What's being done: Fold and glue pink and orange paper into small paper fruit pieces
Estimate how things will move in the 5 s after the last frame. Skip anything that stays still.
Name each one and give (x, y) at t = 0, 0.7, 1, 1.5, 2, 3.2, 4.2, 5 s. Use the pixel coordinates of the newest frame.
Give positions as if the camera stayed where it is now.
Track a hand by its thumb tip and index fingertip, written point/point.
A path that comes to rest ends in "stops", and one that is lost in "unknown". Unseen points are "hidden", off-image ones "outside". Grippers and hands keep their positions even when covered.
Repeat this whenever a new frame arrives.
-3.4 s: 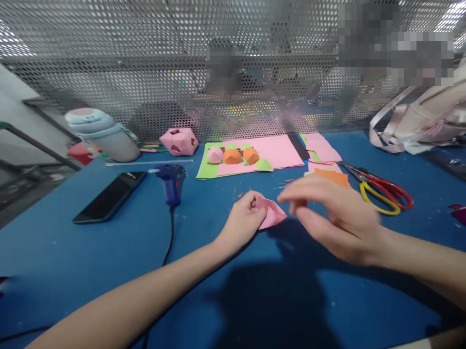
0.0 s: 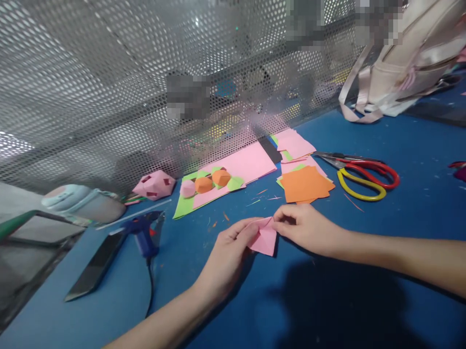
folded pink paper piece: (264, 237) (268, 244) (272, 247) (271, 247) (250, 219) (241, 202) (235, 201) (235, 201)
orange paper sheet: (304, 184) (304, 184) (304, 184) (304, 184) (299, 181) (278, 212) (271, 223) (271, 232)
left hand: (260, 224)/(267, 220) (266, 223)/(268, 226) (265, 227)/(268, 232) (265, 232)/(267, 237) (245, 215)/(245, 215) (233, 204)/(239, 197) (257, 226)/(260, 210) (261, 231)/(265, 216)
right hand: (274, 224)/(273, 230) (270, 223)/(272, 230) (270, 225)/(273, 232) (273, 229)/(279, 236) (283, 209)/(282, 190) (284, 191)/(282, 196) (283, 210)/(275, 201) (274, 230)/(261, 209)

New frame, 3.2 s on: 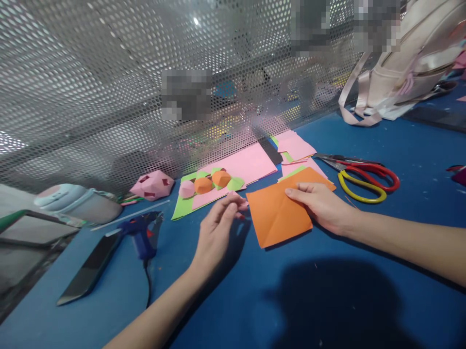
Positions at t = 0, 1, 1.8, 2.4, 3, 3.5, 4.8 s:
orange paper sheet: (280, 213) (272, 225) (271, 234) (270, 229) (271, 225) (251, 233) (256, 246)
left hand: (235, 205)/(241, 199) (258, 227)/(261, 211) (262, 233)/(266, 217) (272, 248)/(262, 221) (242, 259)/(247, 241) (250, 236)/(257, 235) (247, 272)/(245, 244)
right hand: (286, 192)/(284, 197) (285, 212)/(276, 202) (276, 232)/(262, 210) (261, 252)/(267, 207) (283, 255)/(282, 249) (260, 234)/(255, 224) (262, 269)/(268, 221)

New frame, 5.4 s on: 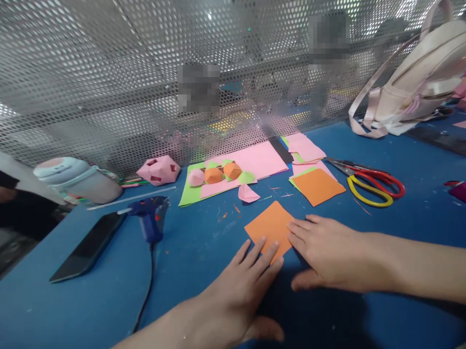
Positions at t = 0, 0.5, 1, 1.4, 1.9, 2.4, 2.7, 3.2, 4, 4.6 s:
orange paper sheet: (273, 230) (271, 234) (274, 233) (278, 236) (265, 207) (271, 219) (267, 213) (264, 224) (265, 230) (267, 229)
left hand: (281, 339)/(285, 260) (288, 330)/(281, 278) (278, 277)/(275, 270) (254, 230)/(259, 218) (239, 212)/(243, 210) (243, 234)/(255, 230) (245, 217)/(246, 202) (243, 220)/(252, 217) (246, 225)/(253, 224) (240, 225)/(246, 218)
right hand: (289, 280)/(287, 242) (290, 213)/(280, 212) (274, 200)/(275, 205) (277, 206)/(275, 208) (271, 191)/(271, 186) (269, 202)/(269, 202) (272, 204)/(272, 202) (272, 214)/(265, 214) (279, 216)/(270, 216) (294, 214)/(289, 212)

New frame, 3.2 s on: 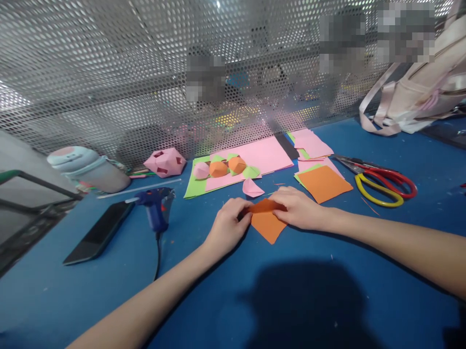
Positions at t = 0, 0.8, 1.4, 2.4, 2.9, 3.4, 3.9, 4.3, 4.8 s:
orange paper sheet: (268, 219) (269, 225) (271, 224) (264, 224) (266, 220) (269, 221) (264, 225) stops
left hand: (247, 214)/(256, 211) (250, 219)/(257, 218) (244, 219)/(250, 212) (265, 270)/(276, 257) (284, 272)/(279, 247) (264, 239)/(258, 232) (261, 239)/(253, 229) stops
right hand: (276, 209)/(269, 209) (283, 211)/(274, 211) (299, 209)/(294, 208) (272, 235)/(265, 222) (269, 207)/(273, 207) (274, 204)/(274, 207) (276, 222)/(263, 224) (276, 229)/(266, 229) (277, 232)/(269, 233)

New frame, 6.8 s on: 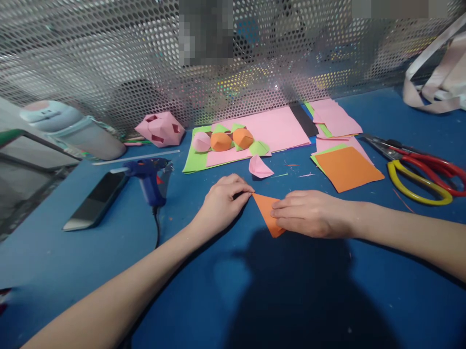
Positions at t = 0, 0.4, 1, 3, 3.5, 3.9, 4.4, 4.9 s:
orange paper sheet: (270, 213) (270, 213) (270, 213) (280, 215) (276, 216) (281, 215) (287, 215) (282, 212)
left hand: (248, 192)/(257, 194) (249, 192)/(257, 194) (248, 192)/(256, 194) (268, 216)/(271, 212) (268, 217)/(280, 207) (267, 215)/(265, 209) (271, 215)/(274, 197) (274, 219)/(278, 199)

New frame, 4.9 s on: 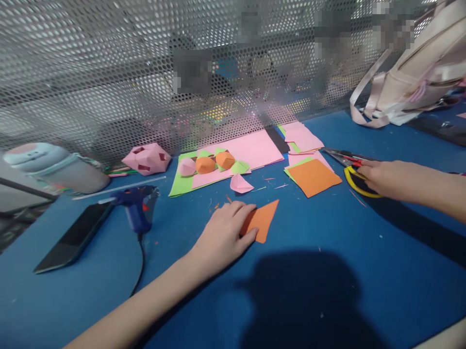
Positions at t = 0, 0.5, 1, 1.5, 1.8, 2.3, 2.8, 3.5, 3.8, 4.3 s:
orange paper sheet: (261, 221) (257, 223) (261, 218) (254, 230) (251, 225) (259, 238) (255, 250) (239, 237) stops
scissors with yellow and red handles: (361, 172) (360, 172) (340, 198) (332, 226) (331, 231) (291, 225) (288, 227) (331, 253) (327, 255) (325, 254)
left hand: (254, 228)/(257, 210) (253, 231)/(254, 208) (261, 230)/(260, 202) (257, 229)/(255, 213) (254, 230)/(255, 219) (261, 238)/(249, 216) (265, 236)/(269, 224) (246, 221)/(247, 213) stops

